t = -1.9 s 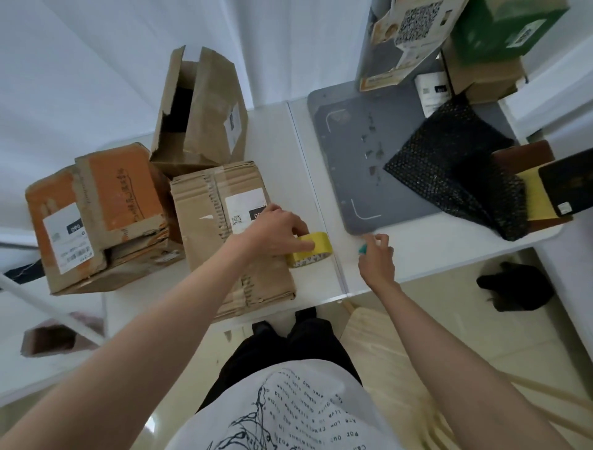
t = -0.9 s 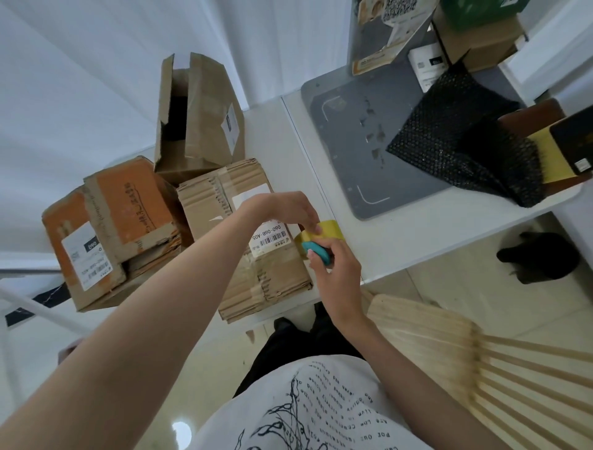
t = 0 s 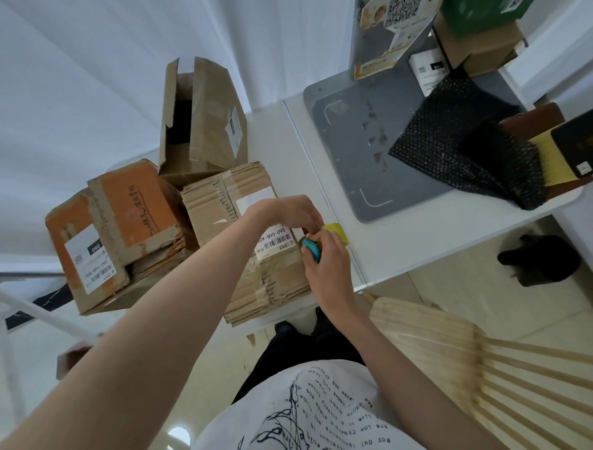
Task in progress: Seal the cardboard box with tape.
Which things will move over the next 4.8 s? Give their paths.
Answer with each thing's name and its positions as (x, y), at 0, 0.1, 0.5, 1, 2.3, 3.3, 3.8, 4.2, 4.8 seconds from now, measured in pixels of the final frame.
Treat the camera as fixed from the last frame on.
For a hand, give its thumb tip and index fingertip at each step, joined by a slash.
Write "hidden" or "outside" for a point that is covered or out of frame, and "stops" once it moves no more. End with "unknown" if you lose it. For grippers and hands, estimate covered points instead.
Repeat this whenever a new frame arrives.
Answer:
yellow tape roll: (332, 236) (331, 236) (325, 240) (331, 224) (335, 204) (266, 252) (299, 242) (313, 224) (344, 218)
small teal cutter: (311, 249) (314, 252) (344, 263) (343, 243) (345, 219) (311, 252) (328, 234) (340, 233) (359, 230)
left hand: (316, 230)/(322, 232) (319, 231)/(321, 230) (328, 232)/(323, 230) (317, 214)/(316, 212) (311, 191)/(308, 184) (259, 211)/(263, 213) (286, 220)/(289, 224) (293, 201)/(288, 204) (320, 180)/(300, 190)
right hand: (303, 245)/(308, 241) (306, 248)/(310, 242) (334, 261)/(342, 259) (319, 236)/(326, 244) (315, 199)/(324, 201) (282, 245)/(284, 239) (300, 227)/(306, 230) (310, 227)/(316, 209) (331, 231)/(345, 221)

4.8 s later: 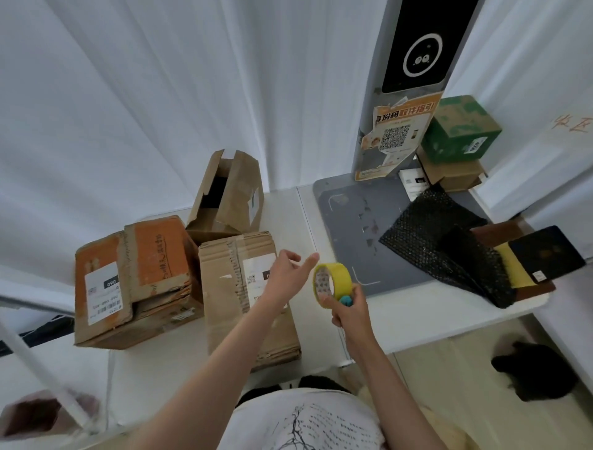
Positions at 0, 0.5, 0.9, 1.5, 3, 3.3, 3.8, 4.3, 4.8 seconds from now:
yellow tape roll: (332, 283) (321, 299) (329, 304) stops
small teal cutter: (346, 300) (339, 306) (349, 307) (364, 308) stops
left hand: (317, 252)/(300, 258) (269, 282)/(271, 280) (240, 292)/(242, 292) (260, 318)/(200, 306) (248, 276)/(198, 260) (243, 278)/(200, 260) (242, 255)/(205, 226) (238, 250)/(230, 237) (234, 235)/(234, 234)
right hand: (322, 297)/(334, 290) (326, 311)/(329, 310) (357, 317)/(369, 316) (260, 310)/(287, 289) (235, 281)/(269, 231) (237, 285)/(267, 228) (237, 269)/(254, 217) (235, 258)/(245, 234) (241, 238)/(244, 238)

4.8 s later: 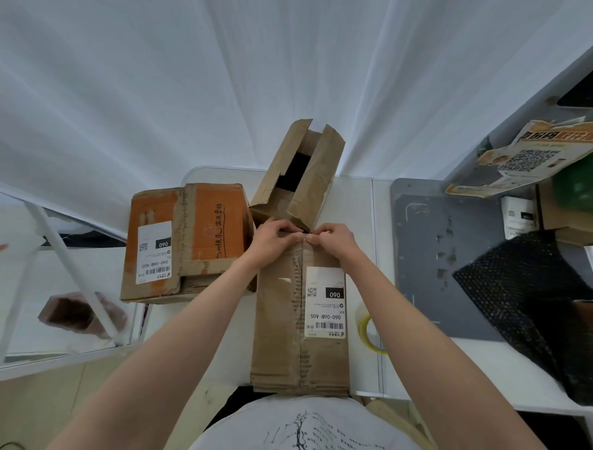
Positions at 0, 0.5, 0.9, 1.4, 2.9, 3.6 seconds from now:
left hand: (303, 234)/(302, 232) (302, 229)/(301, 228) (305, 237)/(295, 224) (301, 286)/(291, 256) (303, 315)/(294, 273) (273, 296)/(252, 274)
right hand: (309, 238)/(311, 237) (303, 233)/(309, 233) (300, 274)/(330, 230) (293, 332)/(319, 265) (287, 391)/(311, 325) (326, 305)/(323, 301)

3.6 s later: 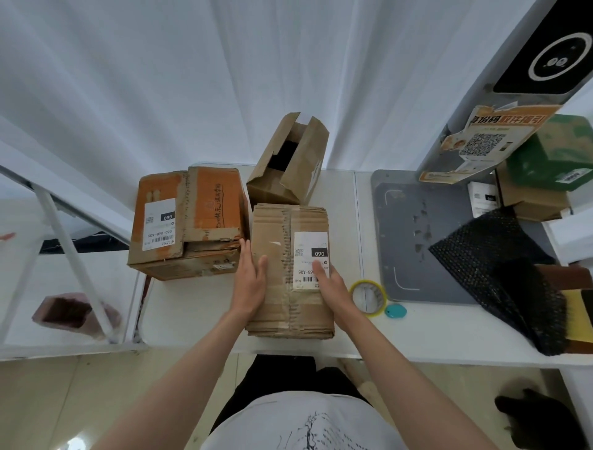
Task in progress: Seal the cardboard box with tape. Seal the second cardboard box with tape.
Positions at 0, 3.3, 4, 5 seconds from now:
brown cardboard box with white label on top: (290, 270) (360, 217) (375, 211) (376, 186)
narrow plain brown cardboard box: (288, 161) (288, 161) (288, 161) (307, 148)
left hand: (266, 254)/(248, 239) (287, 236)/(308, 244) (335, 215)/(355, 245) (334, 162)/(323, 146)
right hand: (313, 261)/(311, 262) (383, 263)/(379, 259) (427, 189)/(400, 198) (391, 244)/(406, 246)

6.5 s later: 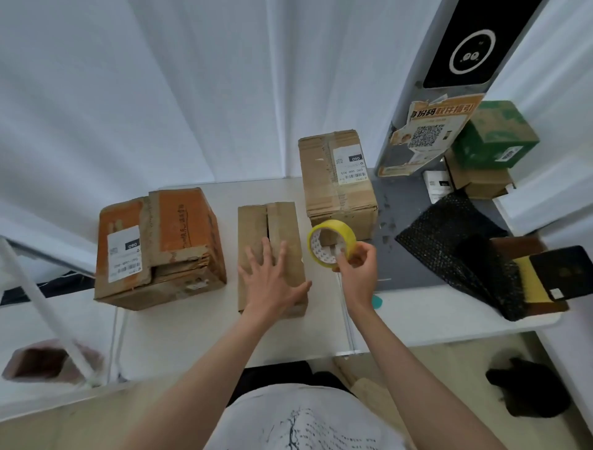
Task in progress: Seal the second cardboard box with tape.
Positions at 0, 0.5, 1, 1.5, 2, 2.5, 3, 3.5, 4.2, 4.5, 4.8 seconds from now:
yellow tape roll: (332, 243) (281, 244) (275, 245) (275, 246) (275, 248) (274, 245) (264, 232) (266, 241) (279, 237) (274, 241) (273, 245)
narrow plain brown cardboard box: (271, 258) (282, 284) stops
left hand: (311, 280)/(283, 240) (263, 272)/(263, 273) (275, 244)/(265, 235) (263, 249)/(260, 249) (261, 232)/(258, 231) (241, 218)/(238, 220) (229, 202)/(226, 205) (241, 199)/(237, 200) (241, 203)/(240, 205) (238, 217)/(233, 222) (233, 219)/(226, 223)
right hand: (339, 253)/(351, 247) (284, 258)/(300, 239) (269, 258)/(282, 232) (266, 259)/(280, 233) (259, 253)/(272, 265) (266, 267)/(276, 242) (254, 262)/(255, 241) (251, 252)/(260, 258) (271, 227)/(275, 227) (263, 242)/(279, 238) (261, 251)/(272, 245)

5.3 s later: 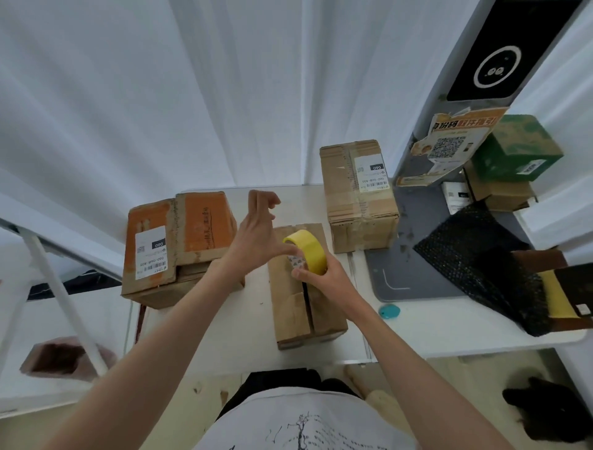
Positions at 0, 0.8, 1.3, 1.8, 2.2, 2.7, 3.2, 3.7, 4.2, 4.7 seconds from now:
small teal cutter: (388, 311) (388, 308) (367, 275) (337, 228) (324, 222) (317, 224) (329, 228) (364, 308) (365, 315) (365, 315)
left hand: (304, 255)/(278, 206) (323, 262)/(312, 209) (316, 253)/(305, 202) (314, 242)/(301, 194) (314, 241)/(299, 195) (317, 243)/(302, 197) (315, 245)/(300, 197) (314, 246)/(298, 197) (313, 250)/(298, 201) (297, 202)/(291, 199)
right hand: (293, 268)/(302, 255) (384, 309)/(389, 304) (385, 322)/(389, 319) (333, 235)/(330, 224) (319, 228)/(317, 220) (313, 230)/(310, 221) (324, 233)/(324, 227) (362, 312)/(364, 306) (362, 289)/(359, 278) (296, 233)/(292, 226)

